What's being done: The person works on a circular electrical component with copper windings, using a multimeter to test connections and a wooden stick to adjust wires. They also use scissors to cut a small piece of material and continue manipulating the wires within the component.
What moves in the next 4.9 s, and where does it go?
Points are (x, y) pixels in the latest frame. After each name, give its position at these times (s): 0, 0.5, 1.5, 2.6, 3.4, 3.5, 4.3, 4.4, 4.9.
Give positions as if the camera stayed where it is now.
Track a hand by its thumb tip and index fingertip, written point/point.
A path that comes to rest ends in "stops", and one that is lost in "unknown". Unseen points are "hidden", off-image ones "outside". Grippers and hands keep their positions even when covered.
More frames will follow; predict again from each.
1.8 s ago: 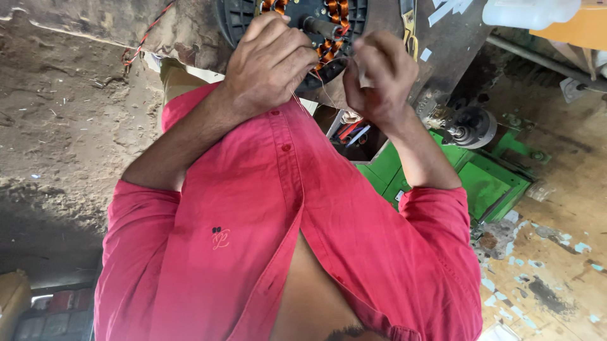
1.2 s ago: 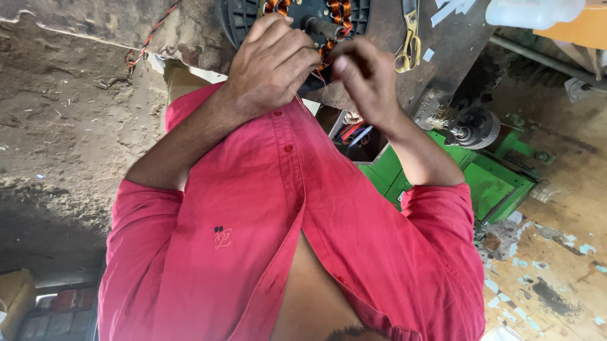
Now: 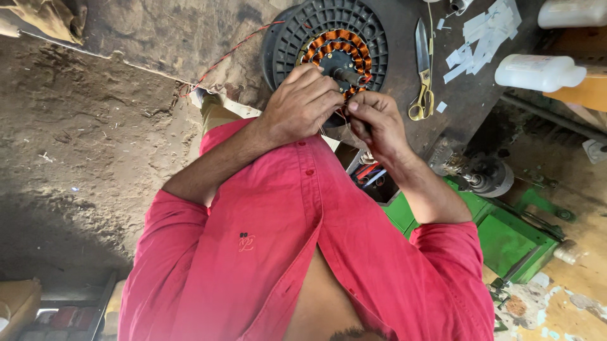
circular stator with copper windings on black base: (334, 63) (334, 64) (333, 73) (331, 79) (332, 81) (330, 84) (321, 77) (325, 80) (327, 78)
left hand: (337, 107)/(338, 98) (338, 108)/(339, 99) (333, 111)/(335, 105) (332, 114)/(333, 109) (316, 126)/(306, 69) (307, 127)/(292, 58) (320, 111)/(325, 103) (313, 109)/(323, 103) (323, 115)/(331, 107)
right hand: (342, 114)/(349, 105) (350, 106)/(354, 100) (354, 113)/(355, 111) (344, 118)/(349, 115) (365, 133)/(381, 104) (357, 144)/(377, 107) (344, 129)/(348, 123) (336, 124)/(346, 118) (336, 121)/(340, 117)

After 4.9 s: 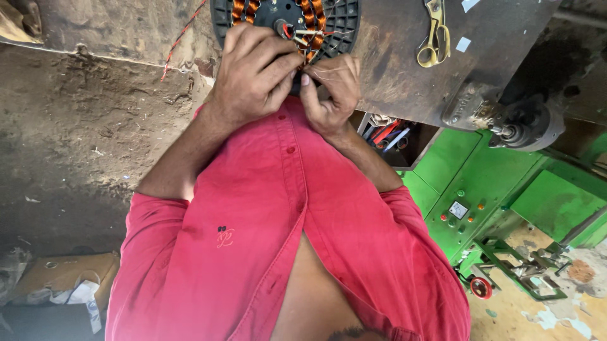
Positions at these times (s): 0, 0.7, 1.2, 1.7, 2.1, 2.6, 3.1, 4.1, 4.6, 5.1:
circular stator with copper windings on black base: (281, 22) (286, 23) (285, 19) (282, 11) (288, 14) (283, 10) (274, 4) (271, 12) stops
left hand: (289, 71)/(295, 59) (297, 71)/(293, 65) (301, 73)/(300, 62) (297, 66)/(304, 59) (300, 72)/(308, 60) (299, 72)/(307, 57) (300, 68)/(309, 54) (303, 68)/(306, 60) (306, 71)/(305, 61) (301, 73)/(305, 64)
right hand: (307, 74)/(309, 70) (320, 79)/(321, 63) (304, 71)/(313, 56) (330, 81)/(334, 75) (322, 80)/(327, 78) (324, 64)/(327, 64) (324, 44)/(329, 47) (315, 65)/(314, 67) (314, 70)/(316, 69) (314, 70)/(317, 73)

